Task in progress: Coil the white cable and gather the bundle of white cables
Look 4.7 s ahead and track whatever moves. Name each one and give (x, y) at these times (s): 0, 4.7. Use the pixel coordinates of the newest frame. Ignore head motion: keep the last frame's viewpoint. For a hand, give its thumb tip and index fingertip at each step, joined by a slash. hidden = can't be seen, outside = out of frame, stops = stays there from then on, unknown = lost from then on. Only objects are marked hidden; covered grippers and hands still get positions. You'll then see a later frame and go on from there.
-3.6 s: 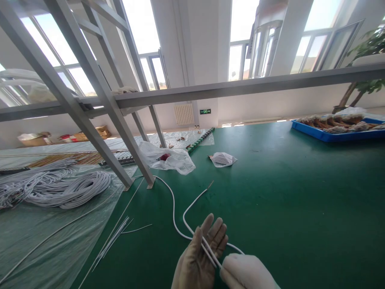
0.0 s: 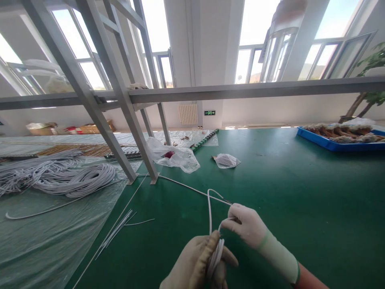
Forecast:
left hand: (226, 237)/(234, 256) (212, 254)/(209, 246)
right hand: (223, 222)/(232, 229) (223, 246)/(215, 245)

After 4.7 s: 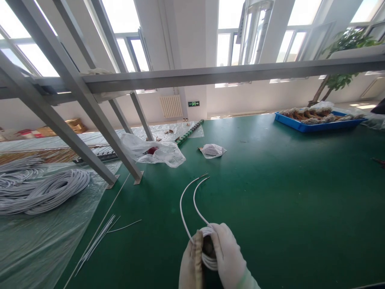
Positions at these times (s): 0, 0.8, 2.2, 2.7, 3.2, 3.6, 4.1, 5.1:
white cable: (208, 247) (204, 251) (198, 252) (199, 253) (192, 252) (194, 267) (200, 258) (208, 264)
white twist tie: (125, 227) (125, 227) (125, 227) (163, 221) (204, 214) (208, 236) (196, 250) hidden
left hand: (203, 243)/(199, 235) (198, 232)/(198, 229) (193, 228)/(195, 233) (190, 225)/(193, 233) (183, 231)/(185, 230) (179, 236)/(186, 239) (189, 231)/(191, 230) (200, 236)/(198, 236)
right hand: (212, 233)/(206, 234) (208, 239)/(205, 230) (132, 229)/(132, 227) unknown

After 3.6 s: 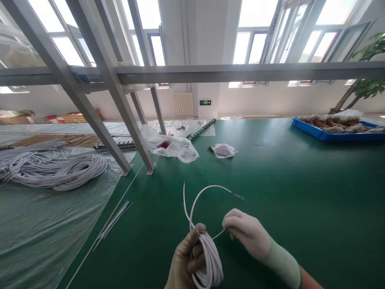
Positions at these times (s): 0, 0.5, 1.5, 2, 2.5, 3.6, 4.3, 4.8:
white cable: (208, 260) (211, 253) (220, 260) (222, 266) (219, 266) (220, 271) (214, 264) (216, 261)
white twist tie: (219, 234) (207, 245) hidden hidden (217, 239) (220, 248) stops
left hand: (194, 229)/(199, 233) (200, 226)/(203, 225) (212, 232)/(209, 231) (222, 240)/(212, 237) (216, 241)/(212, 240) (217, 246)/(216, 244) (222, 249)/(212, 247) (232, 260)/(226, 261)
right hand: (229, 226)/(225, 232) (217, 232)/(212, 237) (213, 240)/(207, 231) (210, 228)/(208, 237) (218, 236)/(218, 238) (222, 250)/(232, 256) (224, 230)/(219, 228) (219, 247)/(234, 256)

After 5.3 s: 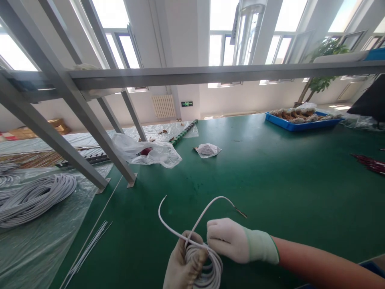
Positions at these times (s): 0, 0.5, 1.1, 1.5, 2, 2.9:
white cable: (205, 265) (202, 255) (212, 252) (202, 235) (202, 240) (185, 241)
white twist tie: (208, 245) (207, 238) (198, 229) (192, 222) hidden hidden
left hand: (206, 245)/(201, 244) (202, 241)/(199, 241) (215, 246)/(208, 245) (193, 236)/(193, 229) unknown
right hand: (206, 244)/(217, 251) (207, 239)/(204, 237) (203, 229)/(214, 240) (204, 224)/(199, 230) (197, 224)/(192, 216) (181, 222)/(181, 231)

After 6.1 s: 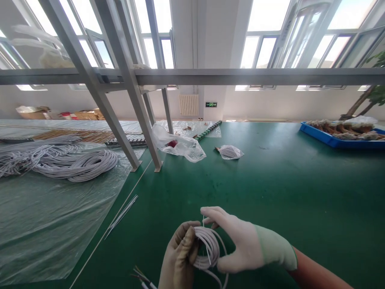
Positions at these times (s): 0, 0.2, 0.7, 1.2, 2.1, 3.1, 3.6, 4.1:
white cable: (205, 247) (205, 247) (209, 251) (211, 255) (206, 258) (211, 273) (207, 251) (204, 235)
white twist tie: (203, 224) (202, 224) (207, 216) (205, 221) (208, 230) (215, 253) (215, 245) (211, 227)
left hand: (194, 226)/(197, 225) (194, 228)/(195, 225) (200, 228)/(203, 228) (205, 231)/(205, 230) (209, 240)/(204, 236) (213, 249)/(213, 247) (219, 248)/(211, 240) (206, 227)/(205, 225)
right hand: (218, 271)/(201, 210) (209, 277)/(197, 215) (202, 253)/(196, 229) (206, 230)/(201, 236) (210, 236)/(209, 234) (216, 245)/(215, 245) (217, 252)/(224, 254) (211, 219)/(221, 231)

